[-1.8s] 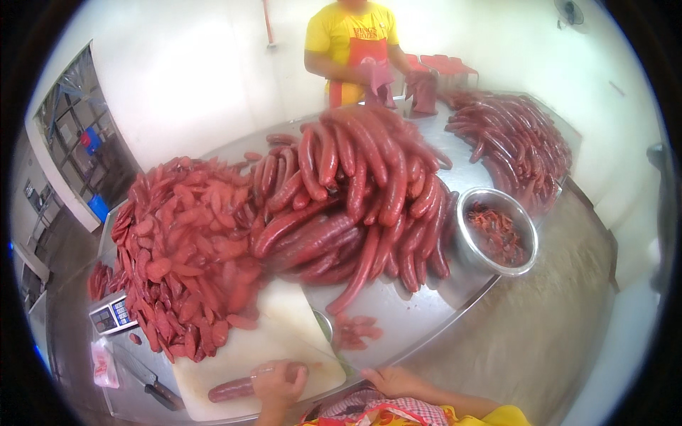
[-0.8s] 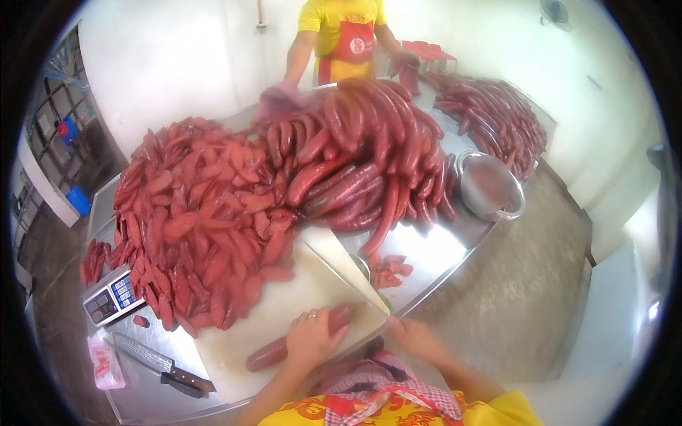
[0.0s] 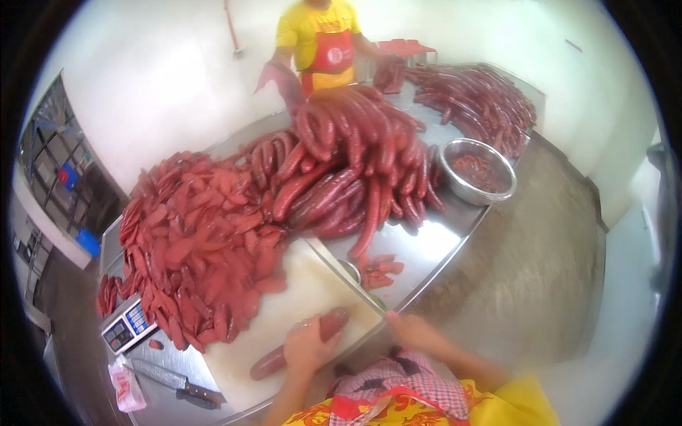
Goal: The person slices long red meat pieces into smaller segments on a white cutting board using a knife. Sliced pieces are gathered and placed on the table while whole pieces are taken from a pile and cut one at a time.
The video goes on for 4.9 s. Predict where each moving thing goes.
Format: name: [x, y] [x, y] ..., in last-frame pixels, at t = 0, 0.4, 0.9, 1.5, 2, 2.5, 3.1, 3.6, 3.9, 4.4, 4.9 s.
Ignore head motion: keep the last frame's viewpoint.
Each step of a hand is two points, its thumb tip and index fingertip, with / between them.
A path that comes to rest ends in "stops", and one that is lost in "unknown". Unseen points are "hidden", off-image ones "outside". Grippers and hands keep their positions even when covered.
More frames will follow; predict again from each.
long slicing knife: [352, 282] [352, 291] [358, 296] [341, 326] [337, 309] [348, 291] [339, 302] [394, 289] [356, 303] [376, 318] [365, 324]
long red sausage: [299, 345] [298, 344] [298, 343] [299, 343] [298, 343] [296, 338] [297, 340] [281, 353] [306, 348] stops
left hand: [341, 335]/[318, 318] [337, 334]/[316, 319] [338, 330]/[315, 314] [330, 334]/[315, 328] [335, 329]/[313, 318] [334, 321]/[311, 306] [337, 324]/[315, 308] [325, 342]/[305, 320] [345, 340]/[327, 324] [343, 341]/[332, 339] [345, 341]/[331, 343]
right hand: [388, 311]/[398, 335] [381, 315]/[398, 345] [395, 320]/[405, 333] [390, 355]/[411, 349] [383, 341]/[402, 343] [400, 330]/[414, 341] [382, 337]/[392, 350] [431, 315]/[440, 339] [419, 316]/[431, 327] [435, 296]/[447, 291] [410, 307]/[423, 305]

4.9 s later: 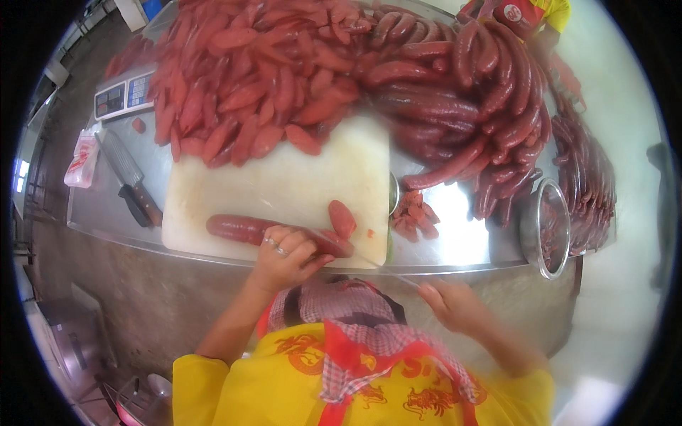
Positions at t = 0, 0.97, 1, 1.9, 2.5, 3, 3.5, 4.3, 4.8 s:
long slicing knife: [360, 259] [283, 217] [283, 216] [332, 272] [308, 262] [265, 222] [243, 210] [247, 228] [227, 217]
long red sausage: [279, 234] [265, 236] [265, 236] [251, 230] [246, 230] [240, 231] [235, 229] [231, 231] [225, 230]
left hand: [327, 257]/[314, 250] [312, 262]/[303, 252] [310, 261]/[301, 252] [286, 255]/[278, 244] [274, 252]/[263, 240] [266, 249]/[256, 238] [262, 250]/[254, 239] [240, 244]/[233, 235] [239, 246]/[233, 238]
right hand: [416, 287]/[421, 291] [341, 258]/[347, 264] [342, 261]/[349, 265] [397, 314]/[410, 324] [378, 312]/[390, 316] [317, 267]/[332, 274] [308, 268]/[303, 251] [299, 270]/[314, 277] [275, 259]/[295, 272]

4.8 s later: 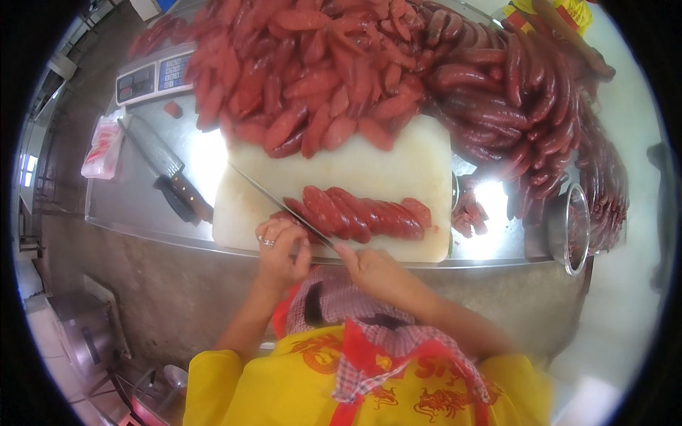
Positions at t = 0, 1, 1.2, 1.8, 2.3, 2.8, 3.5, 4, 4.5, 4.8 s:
long slicing knife: [290, 211] [410, 234] [450, 234] [420, 225] [417, 11] [520, 111] [517, 136] [523, 158] [532, 151] [501, 180]
bunch of sausage slices: [358, 217] [335, 210] [365, 215] [363, 164] outside hidden hidden hidden hidden hidden
curved red sausage: hidden hidden hidden hidden hidden hidden hidden hidden [359, 29] [336, 218]
left hand: [305, 242]/[301, 234] [292, 209]/[278, 196] [347, 185]/[336, 167] [381, 160]/[342, 112] outside [400, 226]/[423, 213] [438, 40]/[429, 39] [443, 15]/[430, 17] [372, 33]/[375, 27] [350, 221]/[354, 219]
right hand: [348, 255]/[359, 267] [456, 271]/[446, 307] [473, 272]/[458, 306] [439, 214]/[442, 262] [446, 48]/[443, 92] [532, 189]/[500, 216] [521, 210]/[490, 229] [519, 216]/[479, 233] [519, 237]/[481, 251] [496, 266]/[471, 282]

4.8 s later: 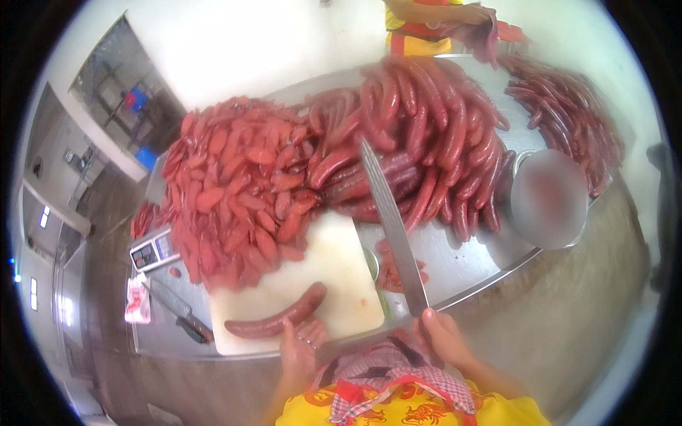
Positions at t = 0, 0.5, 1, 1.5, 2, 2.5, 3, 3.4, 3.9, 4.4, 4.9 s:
long slicing knife: [395, 232] [387, 273] [369, 319] [376, 311] [376, 311] [391, 315] [359, 316] [363, 315] [359, 300] [401, 300] [399, 311]
curved red sausage: [280, 321] [277, 304] [300, 304] [300, 304] [301, 304] [296, 305] [290, 298] [293, 298] [299, 303] [275, 305] [279, 318]
left hand: [288, 320]/[299, 317] [312, 295]/[292, 276] [331, 294]/[322, 282] [333, 296]/[322, 283] [336, 297]/[324, 278] [324, 298]/[315, 273] [320, 290]/[314, 281] [325, 292]/[317, 282] [329, 297]/[320, 283] [300, 308]/[294, 283] [302, 324]/[294, 297]
right hand: [425, 310]/[415, 333] [432, 333]/[429, 349] [410, 367]/[430, 368] [407, 359]/[428, 361] [402, 364]/[413, 377] [413, 372]/[420, 386] [389, 374]/[409, 380] [388, 374]/[405, 379] [384, 360]/[392, 375] [424, 352]/[423, 374] [437, 351]/[437, 377]

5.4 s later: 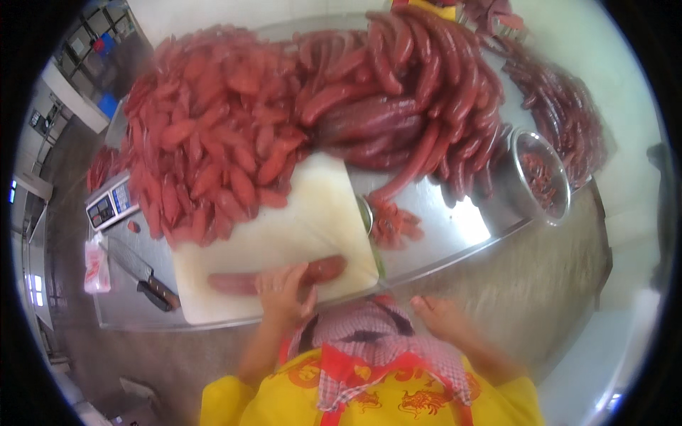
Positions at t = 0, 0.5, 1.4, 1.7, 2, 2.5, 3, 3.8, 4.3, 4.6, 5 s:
long slicing knife: [368, 275] [358, 233] [356, 222] [350, 224] [338, 215] [336, 184] [322, 182] [359, 238] stops
left hand: [313, 287]/[303, 265] [314, 268]/[298, 261] [321, 273]/[307, 257] [325, 270]/[310, 252] [314, 266]/[303, 259] [300, 254]/[294, 258] [297, 250]/[290, 254] [309, 265]/[300, 266] [292, 254]/[286, 261] stops
right hand: [414, 300]/[421, 311] [401, 281]/[398, 304] [389, 282]/[391, 298] [391, 277]/[396, 297] [399, 268]/[399, 282] [406, 246]/[400, 274] [401, 232]/[394, 260] [435, 246]/[450, 254] [416, 254]/[426, 269] stops

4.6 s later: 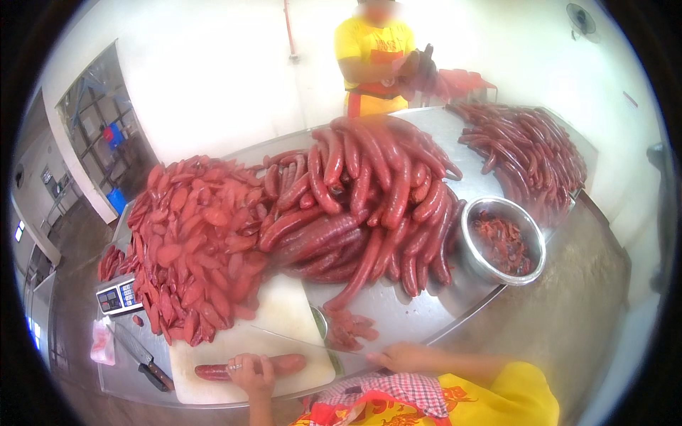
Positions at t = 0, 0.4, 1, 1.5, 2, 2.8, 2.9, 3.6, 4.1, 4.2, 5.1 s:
long slicing knife: [320, 346] [316, 343] [317, 344] [311, 342] [310, 341] [309, 354] [309, 356] [271, 351] [298, 362] [287, 361] [293, 365]
left hand: [262, 358]/[258, 363] [263, 358]/[258, 362] [261, 357]/[258, 362] [261, 356]/[258, 362] [263, 357]/[259, 362] [282, 371]/[269, 370] [282, 371]/[269, 369] [281, 373]/[269, 369] [283, 374]/[272, 370] [281, 374]/[271, 372] [264, 366]/[258, 367]
right hand: [368, 355]/[391, 367] [366, 352]/[389, 366] [366, 353]/[389, 366] [368, 350]/[389, 362] [365, 351]/[388, 364] [371, 357]/[396, 365] [372, 359]/[398, 364] [330, 361]/[333, 356] [339, 371]/[362, 374] [323, 371]/[350, 376] [337, 373]/[358, 380]

